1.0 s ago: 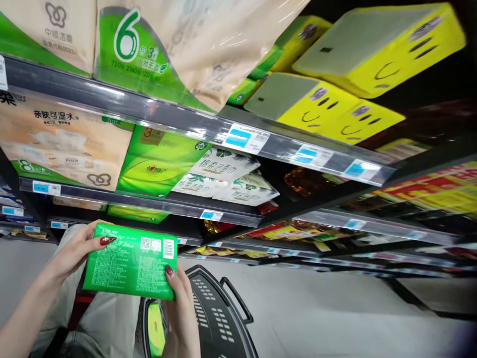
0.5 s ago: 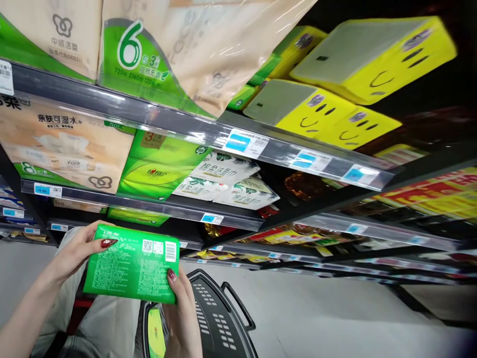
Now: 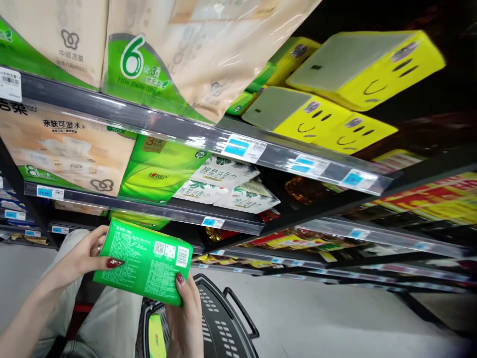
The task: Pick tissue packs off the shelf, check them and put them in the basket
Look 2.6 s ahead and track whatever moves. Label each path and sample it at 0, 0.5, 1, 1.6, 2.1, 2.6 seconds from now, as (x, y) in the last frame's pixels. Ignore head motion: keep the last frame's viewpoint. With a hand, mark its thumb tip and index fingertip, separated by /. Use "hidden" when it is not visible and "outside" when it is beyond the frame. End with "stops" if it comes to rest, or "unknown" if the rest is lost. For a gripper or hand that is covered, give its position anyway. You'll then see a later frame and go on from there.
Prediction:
green tissue pack: (144, 262) (147, 265) (145, 295) (145, 265) (157, 276) (183, 309)
left hand: (119, 260)/(123, 236) (119, 273)/(124, 235) (113, 271)/(115, 262) (127, 244)/(126, 240) (142, 251)/(140, 249) (159, 307)/(164, 269)
right hand: (177, 271)/(168, 255) (169, 284)/(170, 259) (169, 302)/(186, 297) (173, 272)/(165, 258) (194, 288)/(181, 275) unknown

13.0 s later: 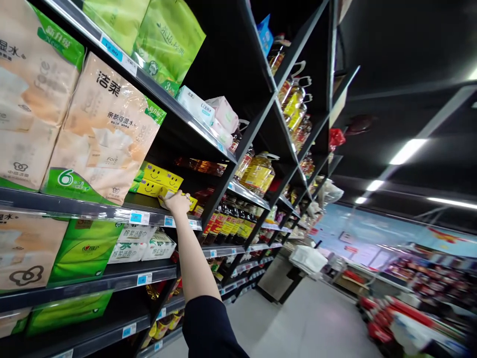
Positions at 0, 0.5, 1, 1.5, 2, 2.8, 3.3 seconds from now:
yellow smiley tissue pack: (174, 200) (147, 257) outside outside outside outside outside

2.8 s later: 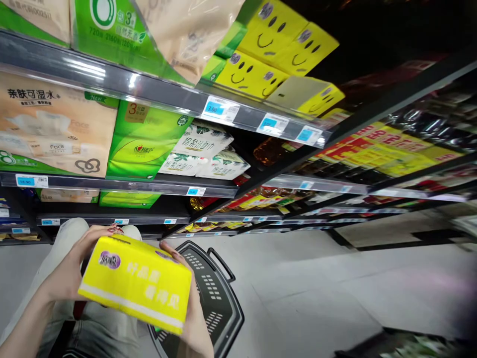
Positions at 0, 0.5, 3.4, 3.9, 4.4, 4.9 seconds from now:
yellow smiley tissue pack: (136, 280) (132, 266) hidden hidden hidden hidden
yellow smiley tissue pack: (307, 95) (307, 95) (311, 89) (348, 67) (160, 236) (144, 255)
left hand: (112, 293)/(114, 235) (117, 254)/(121, 235) unknown
right hand: (162, 311)/(168, 257) (179, 279)/(152, 254) (297, 99)/(286, 72) (346, 82)/(401, 22) (197, 262)/(184, 227) (173, 288)/(167, 245)

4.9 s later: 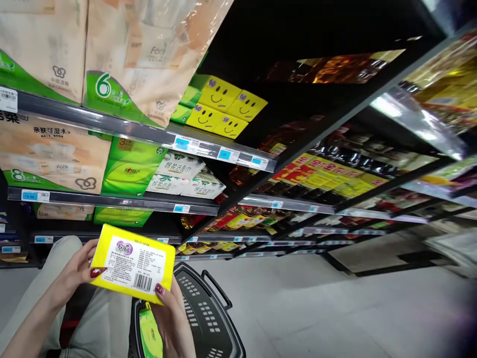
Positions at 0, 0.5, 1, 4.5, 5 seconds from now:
yellow smiley tissue pack: (133, 264) (131, 288) (130, 281) hidden hidden
yellow smiley tissue pack: (247, 105) (247, 105) (247, 105) (238, 99) (283, 98)
left hand: (101, 266)/(109, 240) (101, 285)/(102, 262) (105, 298)/(108, 244) unknown
right hand: (155, 282)/(153, 251) (155, 285)/(164, 266) unknown

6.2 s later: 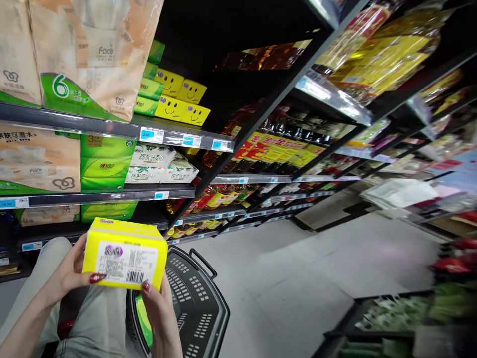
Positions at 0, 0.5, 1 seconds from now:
yellow smiley tissue pack: (125, 255) (131, 295) (129, 270)
left hand: (99, 271)/(101, 237) (97, 288)/(97, 270) (99, 290)/(103, 235)
right hand: (143, 282)/(145, 252) (152, 281)/(151, 258) unknown

